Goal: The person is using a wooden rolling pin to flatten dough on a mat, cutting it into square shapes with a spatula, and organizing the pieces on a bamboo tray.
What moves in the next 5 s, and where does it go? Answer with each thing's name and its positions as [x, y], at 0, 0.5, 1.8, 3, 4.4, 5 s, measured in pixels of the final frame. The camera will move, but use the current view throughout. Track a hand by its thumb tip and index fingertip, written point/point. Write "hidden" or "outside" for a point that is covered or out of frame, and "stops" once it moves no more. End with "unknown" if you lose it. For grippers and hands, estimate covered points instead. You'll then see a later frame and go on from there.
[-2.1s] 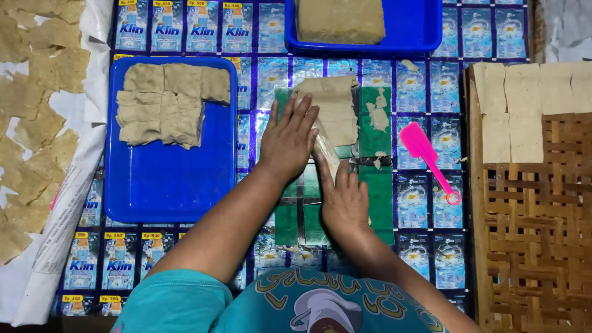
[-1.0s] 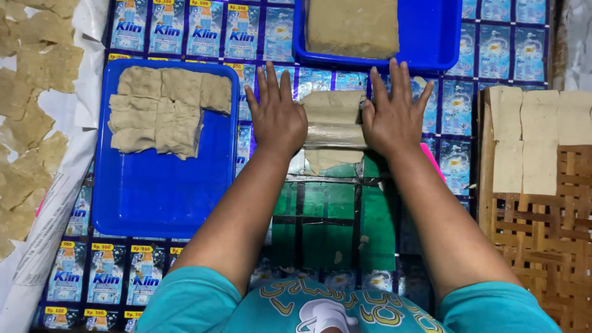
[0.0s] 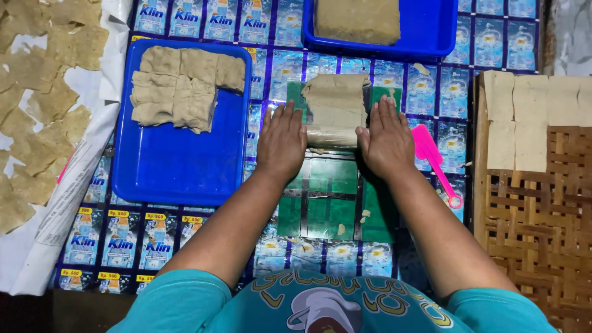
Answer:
rolling pin: [332, 138] [339, 151] [337, 127] [335, 165] [334, 141] [335, 175]
left hand: [304, 129]/[300, 112] [306, 158]/[306, 133] [303, 102]/[295, 67] [310, 181]/[298, 149] [315, 127]/[304, 100] [300, 181]/[299, 148]
right hand: [358, 129]/[376, 105] [370, 154]/[385, 129] [363, 95]/[378, 61] [350, 178]/[377, 144] [355, 122]/[384, 94] [340, 198]/[362, 169]

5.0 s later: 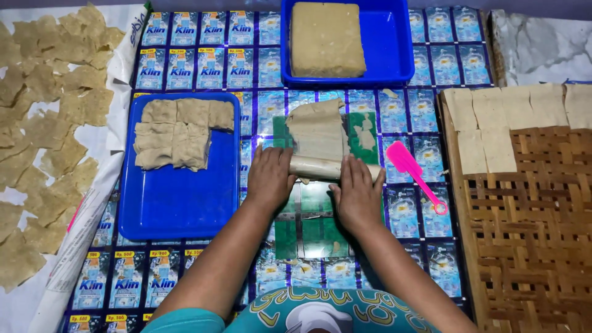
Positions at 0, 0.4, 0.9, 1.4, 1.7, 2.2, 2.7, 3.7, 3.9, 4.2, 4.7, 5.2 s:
rolling pin: [323, 167] [299, 157] [275, 158] [277, 163] [277, 162] [275, 159] stops
pink spatula: [414, 174] [408, 168] [417, 169] [409, 183] [412, 173] [399, 163] [385, 163] [377, 189] [363, 198] [358, 199] [356, 176] [355, 151]
left hand: [294, 178]/[290, 149] [289, 197]/[270, 173] [291, 212]/[291, 188] [292, 212]/[292, 193] [292, 210]/[292, 191] [289, 210]/[289, 191] stops
right hand: [329, 186]/[344, 159] [408, 181]/[411, 157] [412, 173]/[414, 159] [404, 183]/[401, 174] [397, 171]/[401, 166] [383, 165]/[383, 166] [371, 165]/[368, 166] [370, 181]/[379, 182] [359, 195]/[367, 195] [354, 198]/[360, 196] [353, 175]/[361, 173] [353, 145]/[360, 143]

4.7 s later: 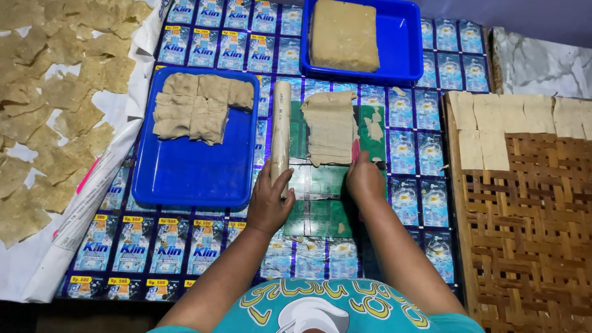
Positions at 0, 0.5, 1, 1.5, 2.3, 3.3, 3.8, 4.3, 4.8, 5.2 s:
pink spatula: [358, 165] [359, 142] [320, 188] [316, 176] [383, 130] [372, 131] [352, 134] [381, 181] [382, 156] [365, 190]
right hand: [355, 164]/[362, 163] [357, 135]/[363, 135] [317, 179]/[322, 179] [312, 166]/[318, 165] [373, 131]/[371, 127] [357, 134]/[357, 132] [338, 135]/[341, 131] [376, 182]/[371, 167] [378, 154]/[380, 151] [359, 185]/[358, 194]

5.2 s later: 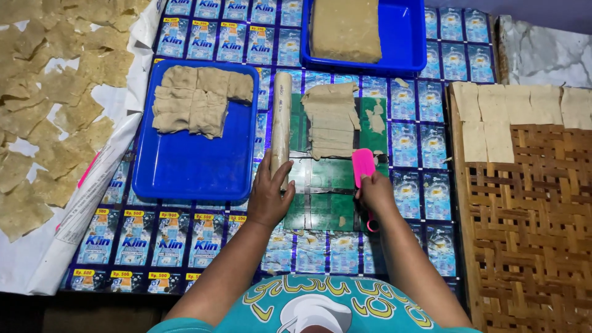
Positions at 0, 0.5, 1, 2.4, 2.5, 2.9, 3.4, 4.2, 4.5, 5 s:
pink spatula: [367, 183] [373, 196] [383, 155] [368, 171] [374, 175] [385, 172] [385, 172] [385, 172] [385, 172] [379, 177]
cut dough square: [332, 139] [332, 139] [341, 141] [404, 188] [435, 196] [524, 132] [520, 137] [517, 142] stops
left hand: [292, 181]/[293, 161] [293, 178]/[299, 158] [349, 160]/[338, 134] [388, 184]/[380, 183] [390, 192]/[384, 183] [384, 196]/[388, 180] [384, 196]/[387, 180] [384, 197]/[385, 181] [387, 197]/[388, 180] [314, 162]/[311, 143]
right hand: [362, 178]/[361, 187] [372, 200]/[355, 188] [378, 153]/[373, 153] [425, 188]/[419, 178] [452, 193]/[447, 182] [542, 135]/[545, 122] [537, 153]/[544, 138] [530, 159]/[539, 144] [464, 169]/[459, 161] [390, 187]/[384, 179]

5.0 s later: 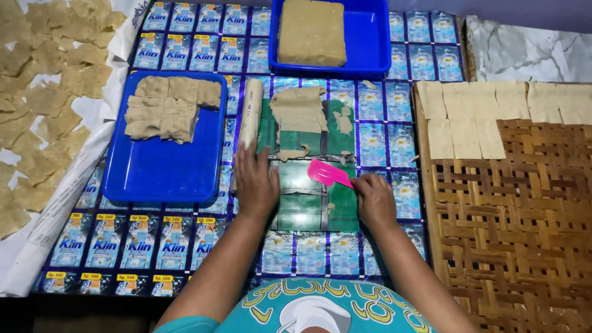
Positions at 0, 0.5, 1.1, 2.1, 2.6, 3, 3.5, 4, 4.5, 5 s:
rolling pin: [248, 132] [265, 147] [301, 112] [298, 125] [295, 131] [298, 123] [296, 118] [303, 127] [254, 72] [258, 85]
pink spatula: [344, 180] [373, 181] [338, 148] stops
small dough scrap strip: [293, 154] [293, 154] [293, 154] [293, 154] [293, 154] [293, 154] [293, 154] [287, 148] [285, 126] [298, 118]
left hand: [274, 168]/[269, 148] [249, 190]/[239, 160] [273, 117]/[274, 94] [261, 99]/[258, 105] [259, 112]/[258, 104] [264, 102]/[261, 89] [263, 81]/[257, 66] [274, 131]/[270, 107] [236, 108]/[210, 93] [239, 116]/[215, 99]
right hand: [357, 190]/[351, 182] [383, 192]/[389, 182] [324, 92]/[338, 97] [320, 103]/[328, 111] [322, 114]/[324, 102] [321, 103]/[323, 84] [318, 87]/[323, 70] [295, 144]/[306, 139] [287, 119]/[289, 118] [311, 117]/[311, 114]

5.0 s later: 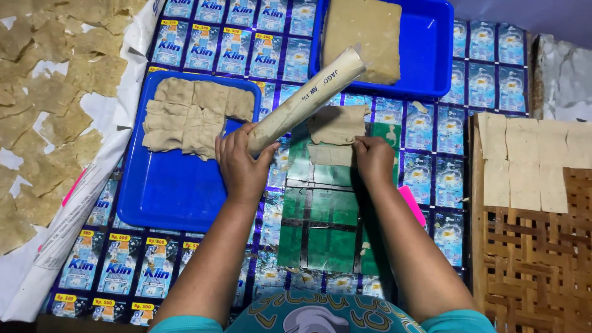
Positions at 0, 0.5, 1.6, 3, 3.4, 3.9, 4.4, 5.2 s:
rolling pin: [301, 104] [333, 135] [335, 129] [336, 167] [334, 137] [334, 125] [331, 146] [332, 162]
pink spatula: [413, 208] [413, 208] [413, 208] [413, 208] [413, 208] [413, 208] [413, 208] [427, 236]
left hand: [282, 148]/[257, 127] [311, 145]/[311, 120] [308, 106]/[302, 86] [310, 186]/[304, 159] [311, 126]/[302, 106] [305, 99]/[297, 71] [306, 148]/[303, 124] [313, 194]/[296, 173]
right hand: [356, 144]/[356, 139] [363, 111]/[374, 98] [365, 100]/[378, 72] [357, 175]/[377, 149] [360, 114]/[371, 94] [361, 89]/[382, 64] [355, 138]/[374, 114] [406, 209]/[418, 196]

